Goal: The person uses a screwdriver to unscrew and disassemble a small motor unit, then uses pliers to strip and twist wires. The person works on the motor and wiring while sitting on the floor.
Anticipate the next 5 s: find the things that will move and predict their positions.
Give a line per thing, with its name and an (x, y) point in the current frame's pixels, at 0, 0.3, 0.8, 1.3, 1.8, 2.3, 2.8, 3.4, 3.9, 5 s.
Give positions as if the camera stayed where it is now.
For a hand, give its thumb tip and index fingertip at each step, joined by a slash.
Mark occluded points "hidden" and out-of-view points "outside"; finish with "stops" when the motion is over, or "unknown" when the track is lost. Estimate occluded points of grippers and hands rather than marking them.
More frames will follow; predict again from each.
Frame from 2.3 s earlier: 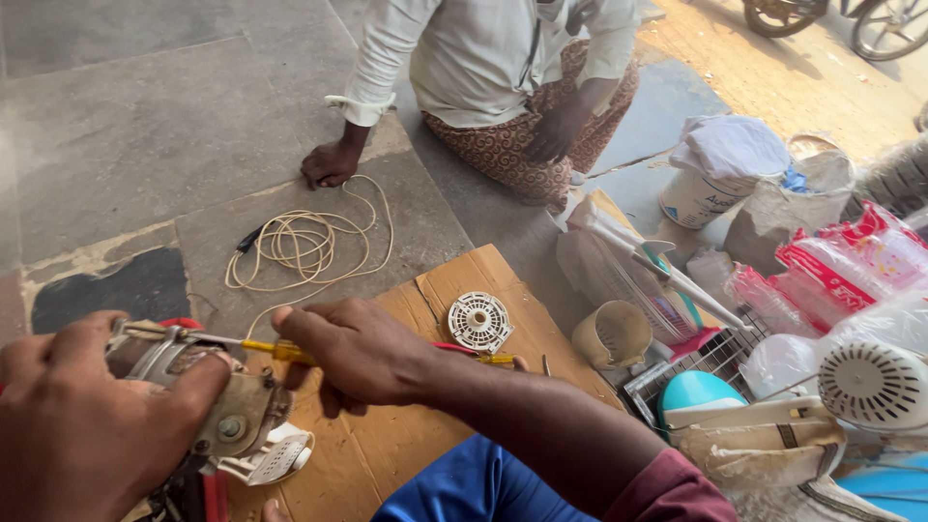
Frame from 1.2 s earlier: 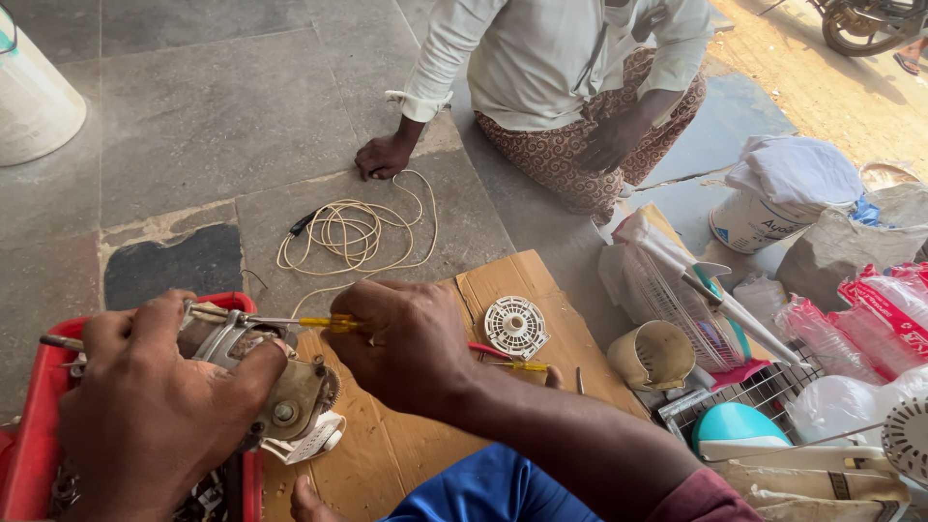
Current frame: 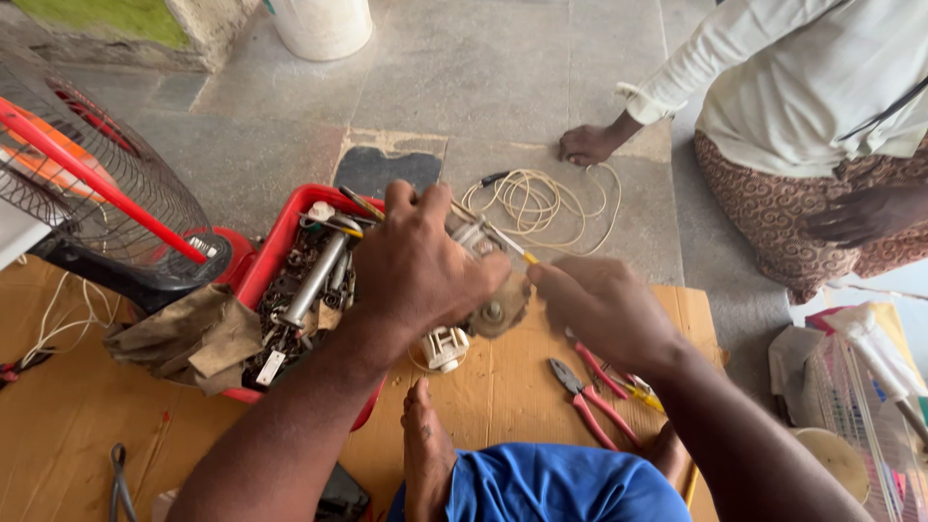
fan motor with white plastic bracket: (473, 270) (477, 278) (477, 271) (479, 270) (484, 269) (479, 268) (475, 273) (470, 273) (463, 274) (399, 257)
yellow-handled screwdriver: (528, 257) (543, 259) (544, 250) (543, 249) (546, 256) (544, 254) (539, 255) (531, 252) (534, 254) (486, 263)
left hand: (490, 261)/(436, 197) (492, 267)/(438, 198) (492, 260)/(440, 190) (493, 258)/(440, 188) (502, 254)/(446, 190) (495, 258)/(442, 185) (491, 258)/(437, 190) (482, 258)/(430, 190) (477, 265)/(424, 194) (455, 248)/(428, 192)
right hand: (541, 272)/(545, 280) (565, 267)/(562, 261) (558, 271)/(568, 260) (552, 260)/(561, 272) (576, 258)/(567, 294) (573, 255)/(561, 271) (564, 260)/(561, 261) (558, 251)/(558, 247) (547, 269)/(555, 249) (467, 268)/(483, 240)

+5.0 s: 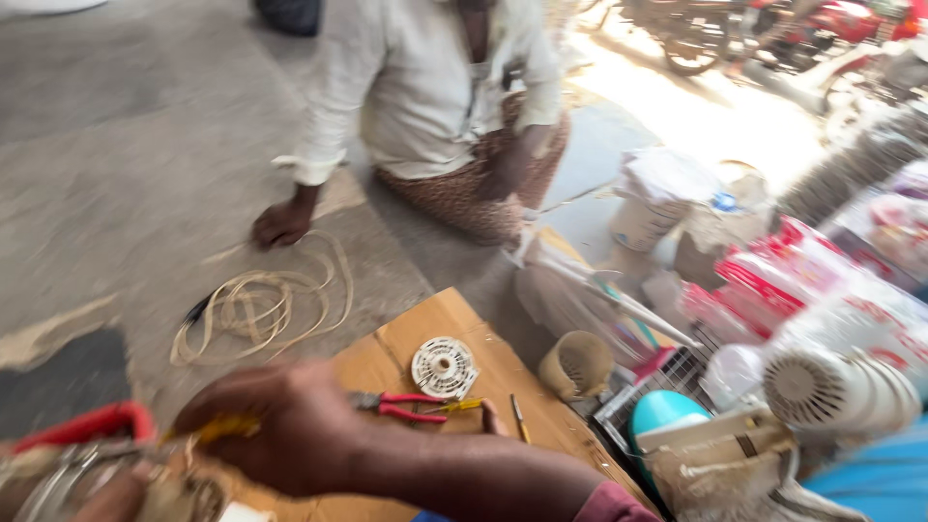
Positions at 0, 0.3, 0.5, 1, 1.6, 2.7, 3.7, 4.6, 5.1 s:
fan motor with white plastic bracket: (109, 486) (99, 486) (104, 504) (206, 453) (211, 438) (217, 434) (129, 471) (123, 514) (175, 411)
yellow-handled screwdriver: (206, 429) (161, 462) (195, 435) (267, 396) (282, 376) (228, 344) (380, 325) (437, 446) (437, 446)
left hand: (187, 418)/(102, 388) (185, 421)/(100, 407) (158, 429)/(61, 432) (242, 422)/(76, 414) (243, 410)/(98, 404) (252, 384)/(116, 405) (158, 428)/(4, 448) (54, 445)/(75, 443) (52, 382)/(83, 402)
right hand: (184, 453)/(187, 409) (188, 458)/(212, 473) (197, 415)/(204, 404) (302, 371)/(299, 389) (307, 381)/(296, 346) (221, 376)/(240, 369) (390, 352)/(392, 348) (453, 375)/(440, 363) (318, 472)/(296, 417)

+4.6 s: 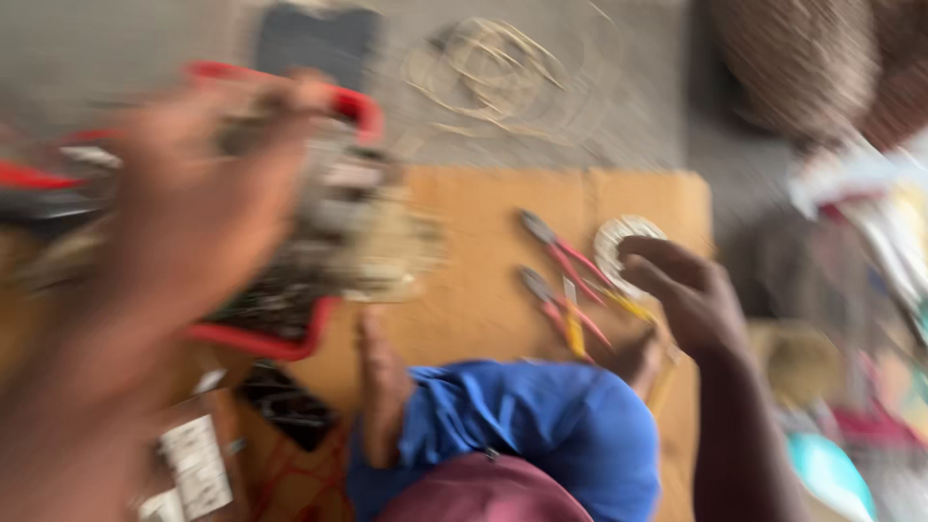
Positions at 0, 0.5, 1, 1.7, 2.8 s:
fan motor with white plastic bracket: (336, 203) (399, 136) (343, 162) (272, 195) (372, 145)
yellow-handled screwdriver: (573, 322) (573, 322) (573, 322) (573, 322) (478, 208)
left hand: (313, 105)/(325, 113) (326, 39)/(339, 76) unknown
right hand: (632, 272)/(625, 250) (470, 267)/(478, 207) (455, 272)/(453, 266) (708, 355)/(709, 357) (484, 229)/(484, 202)

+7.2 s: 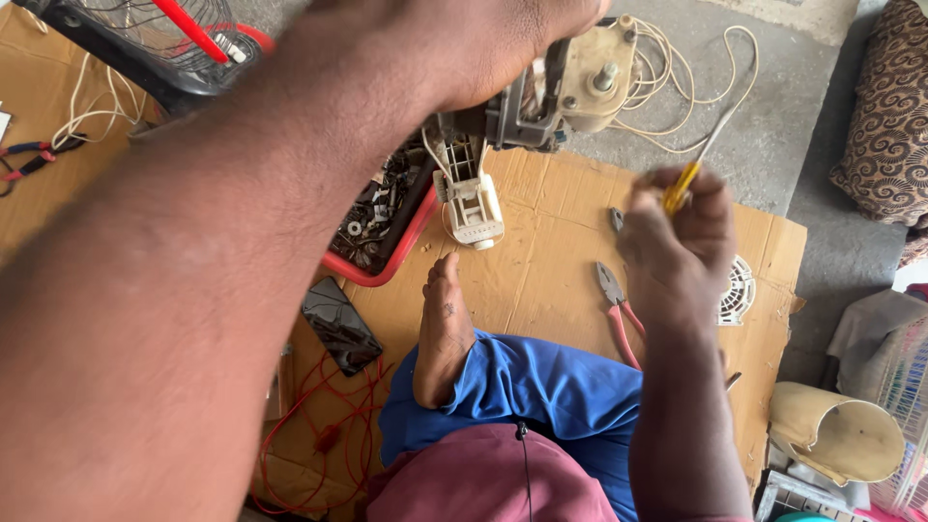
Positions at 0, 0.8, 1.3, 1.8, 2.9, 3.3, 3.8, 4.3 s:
fan motor with white plastic bracket: (534, 84) (556, 100) (555, 68) (561, 69) (526, 135) (516, 133) (502, 120) (509, 95)
yellow-handled screwdriver: (690, 174) (723, 82) (600, 198) (589, 189) (549, 215) (535, 205) (518, 192) (519, 196)
left hand: (576, 19)/(479, 1) (609, 23)/outside outside/(526, 4) outside/(524, 0) (569, 61)/(503, 59) (559, 71)/(506, 29) (544, 70)/(489, 23) (550, 28)/(483, 52)
right hand: (641, 191)/(673, 165) (703, 120)/(682, 96) (617, 240)/(618, 211) (607, 218)/(603, 198) (554, 225)/(547, 202) (531, 189)/(515, 164) (525, 204)/(523, 181) (543, 221)/(533, 200)

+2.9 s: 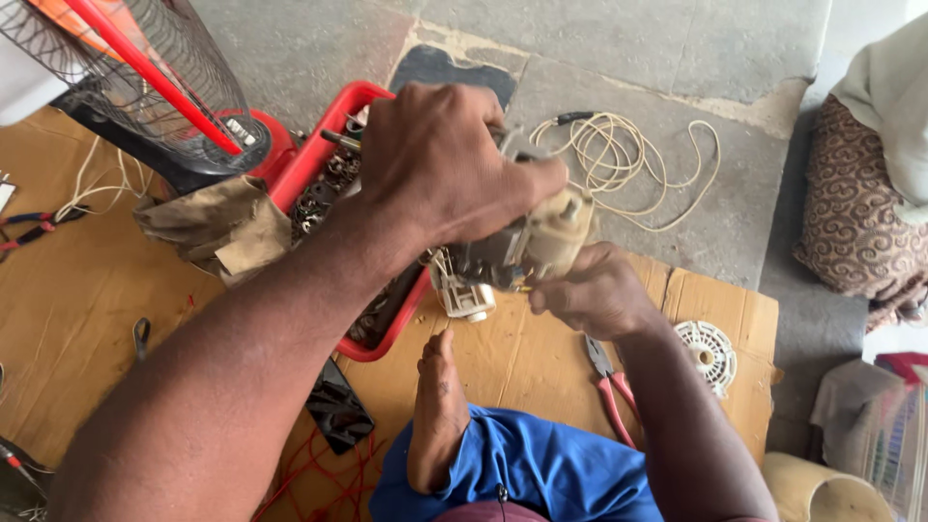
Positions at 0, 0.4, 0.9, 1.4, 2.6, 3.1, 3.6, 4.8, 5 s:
fan motor with white plastic bracket: (508, 225) (499, 222) (487, 208) (493, 188) (487, 156) (490, 159) (485, 157) (518, 180) (500, 162)
yellow-handled screwdriver: (534, 290) (521, 280) (505, 268) (504, 275) (546, 270) (529, 290) (559, 304) (632, 343) (658, 352)
left hand: (542, 165)/(486, 161) (534, 173)/(489, 134) (522, 169)/(476, 126) (527, 136)/(470, 153) (514, 100)/(441, 116) (517, 101)/(438, 109) (507, 100)/(434, 111) (539, 118)/(479, 142) (525, 104)/(457, 128)
right hand: (538, 300)/(532, 277) (518, 264)/(502, 241) (512, 279)/(510, 256) (527, 298)/(517, 278) (514, 249)/(519, 228) (488, 278)/(484, 270) (514, 306)/(510, 298) (585, 340)/(590, 336) (601, 345)/(602, 344)

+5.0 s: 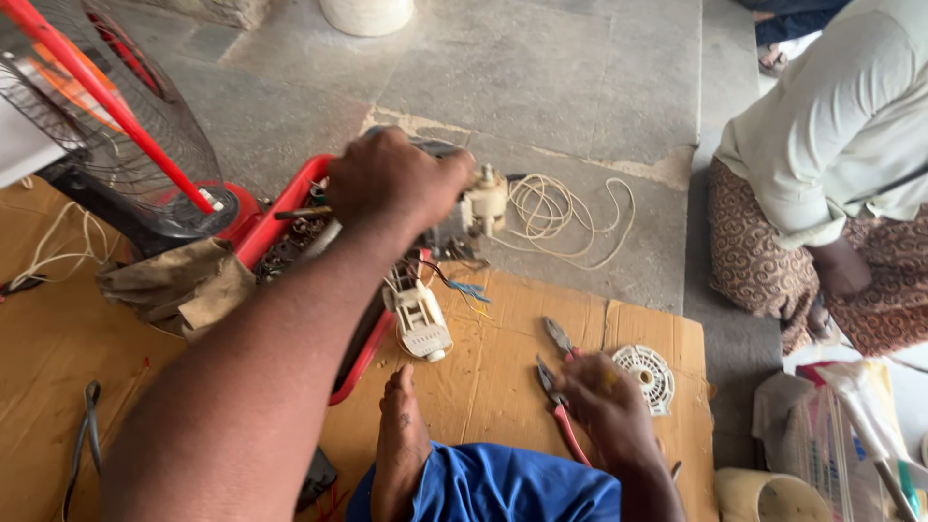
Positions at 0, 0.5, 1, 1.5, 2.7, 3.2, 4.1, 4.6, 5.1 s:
fan motor with white plastic bracket: (447, 210) (447, 208) (455, 210) (443, 208) (470, 220) (457, 226) (458, 262) (406, 250) (459, 297)
yellow-handled screwdriver: (606, 377) (566, 340) (516, 295) (549, 354) (604, 369) (536, 331) (482, 416) stops
left hand: (463, 162)/(408, 184) (456, 161)/(404, 179) (469, 160)/(409, 171) (461, 152)/(405, 181) (480, 169)/(426, 176) (486, 155)/(418, 184) (515, 244)/(416, 159) (393, 193)/(363, 217) (457, 249)/(453, 268)
right hand: (555, 375)/(557, 376) (515, 315)/(512, 306) (469, 305)/(478, 302) (502, 361)/(509, 369) (558, 371)/(562, 380) (523, 302)/(520, 302) (395, 364)/(407, 319) (445, 366)/(443, 313) (531, 483)/(527, 449)

